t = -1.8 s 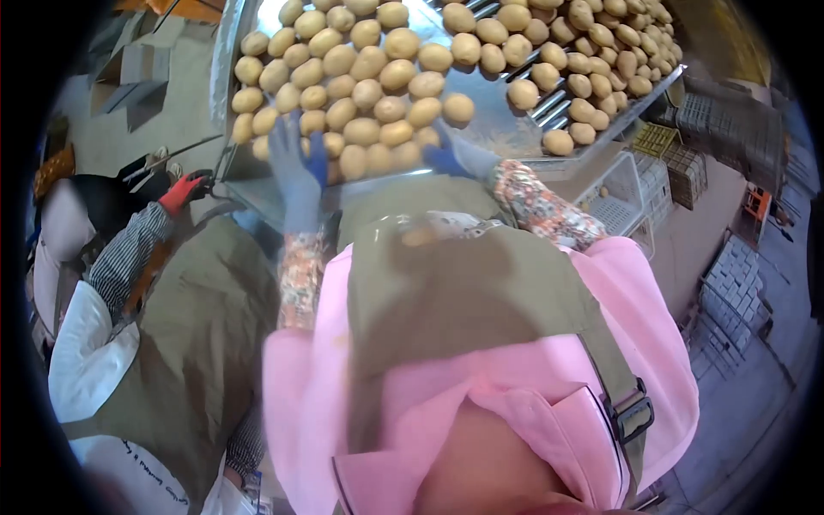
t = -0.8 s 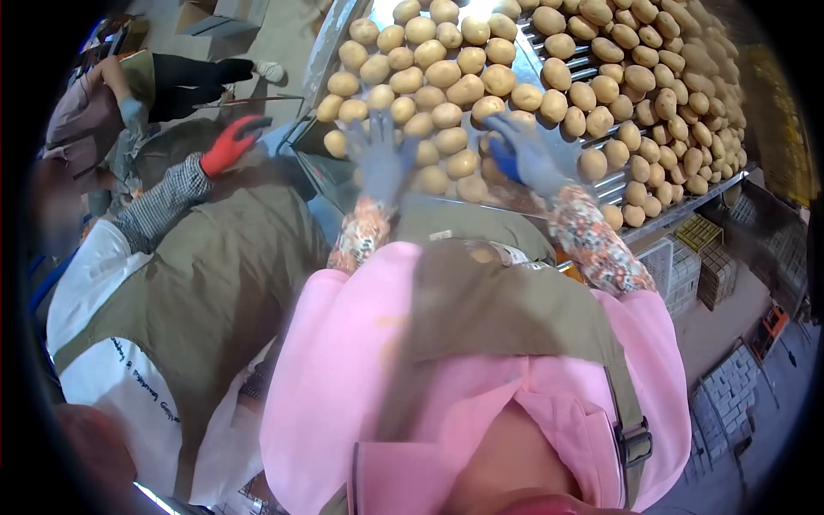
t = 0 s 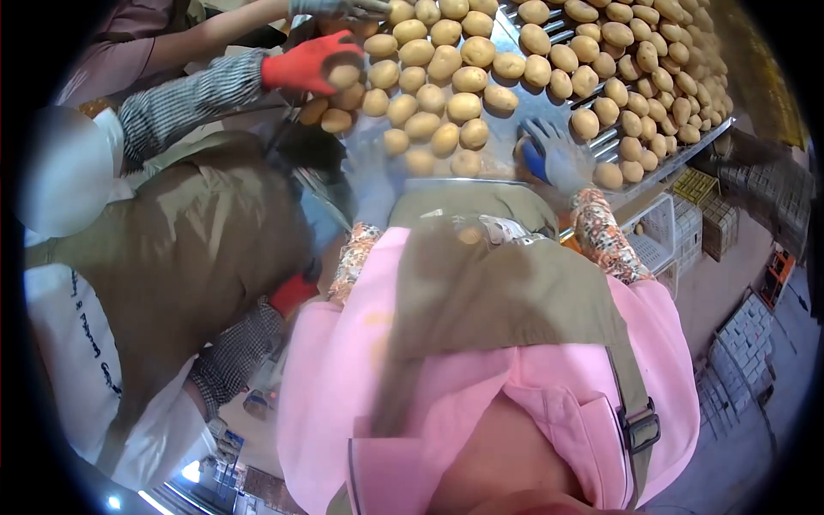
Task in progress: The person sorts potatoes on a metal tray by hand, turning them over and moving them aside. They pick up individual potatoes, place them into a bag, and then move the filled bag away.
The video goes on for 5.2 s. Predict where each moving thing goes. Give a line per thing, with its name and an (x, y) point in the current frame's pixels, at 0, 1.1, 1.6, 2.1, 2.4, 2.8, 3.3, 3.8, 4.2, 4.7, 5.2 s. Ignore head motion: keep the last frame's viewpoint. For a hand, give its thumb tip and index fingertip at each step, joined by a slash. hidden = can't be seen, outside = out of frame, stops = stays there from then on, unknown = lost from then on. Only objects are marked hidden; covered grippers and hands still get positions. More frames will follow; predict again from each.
oval yellow potato: (501, 99) (528, 112) (545, 172) (545, 172) (545, 172) (545, 172) (545, 172) hidden hidden hidden hidden
left hand: (404, 162)/(377, 136) (399, 139)/(380, 114) (404, 172)/(389, 149) (356, 105)/(364, 89) (310, 65)/(283, 66) (347, 92)/(341, 75) (325, 175)/(323, 156) (350, 180)/(340, 149) (360, 109)/(342, 77) (486, 45)/(476, 4) outside
right hand: (523, 142)/(522, 118) (474, 150)/(477, 119) (575, 141)/(580, 123) (508, 154)/(508, 132) (518, 147)/(514, 133) (533, 156)/(537, 122) (439, 162)/(424, 147) (465, 170)/(474, 146) (552, 125)/(551, 108) (663, 19)/(677, 24) (657, 2)/(661, 13)

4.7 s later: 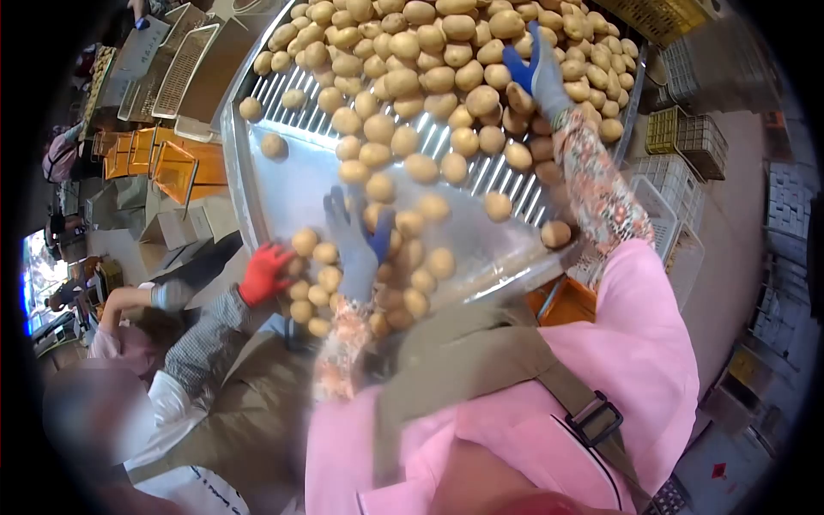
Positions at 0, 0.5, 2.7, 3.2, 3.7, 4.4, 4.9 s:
blemished yellow potato: hidden hidden (494, 234) (494, 234) (494, 234) (494, 234) (476, 227)
left hand: (382, 215)/(352, 188) (467, 46)/(447, 12) (361, 303)/(341, 282) (372, 324)/(341, 317) (290, 378)/(285, 366) (392, 279)/(367, 259) (393, 316)/(372, 303)
right hand: (504, 48)/(523, 31) (496, 22)/(511, 23) (469, 250)/(460, 241) (416, 276)/(400, 255) (426, 319)/(410, 308) (459, 273)/(441, 261) (475, 235)/(483, 198)

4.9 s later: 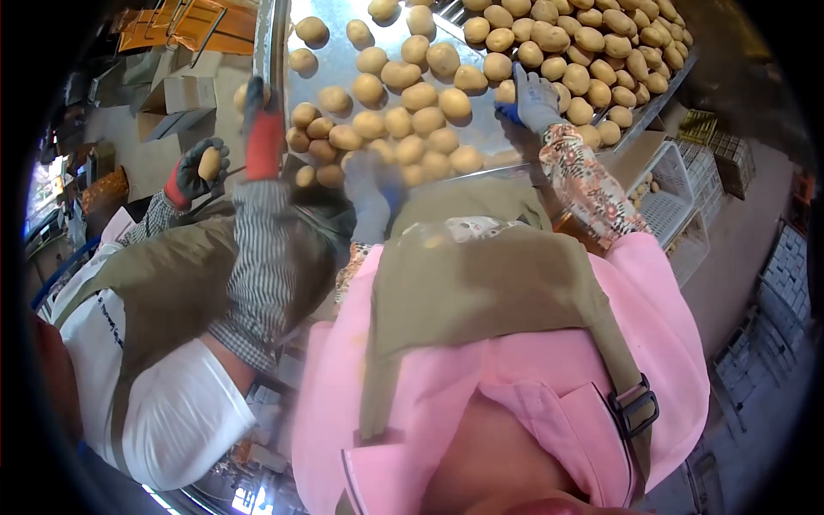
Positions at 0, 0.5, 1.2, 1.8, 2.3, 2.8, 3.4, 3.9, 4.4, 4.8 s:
blemished yellow potato: (506, 93) (471, 132) (484, 144) (502, 148) (470, 128) (419, 131) (418, 136) hidden hidden hidden
round yellow potato: hidden hidden hidden hidden (468, 94) (468, 94) (468, 94) (489, 107) (523, 101) (531, 97)
left hand: (392, 170)/(373, 151) (276, 176)/(276, 148) (261, 191)/(265, 160) (259, 192)/(257, 163) (480, 145)/(457, 119) (429, 149)/(416, 120) (389, 122)/(415, 118) (445, 147)/(429, 116) (271, 201)/(248, 183) (438, 116)/(423, 89)
right hand: (501, 105)/(517, 76) (461, 159)/(471, 115) (491, 145)/(492, 108) (503, 116)/(487, 102) (488, 120)/(453, 132) (441, 105)/(430, 110) (470, 136)/(464, 122) (470, 130)/(476, 96) (500, 121)/(507, 95) (460, 130)/(459, 106)

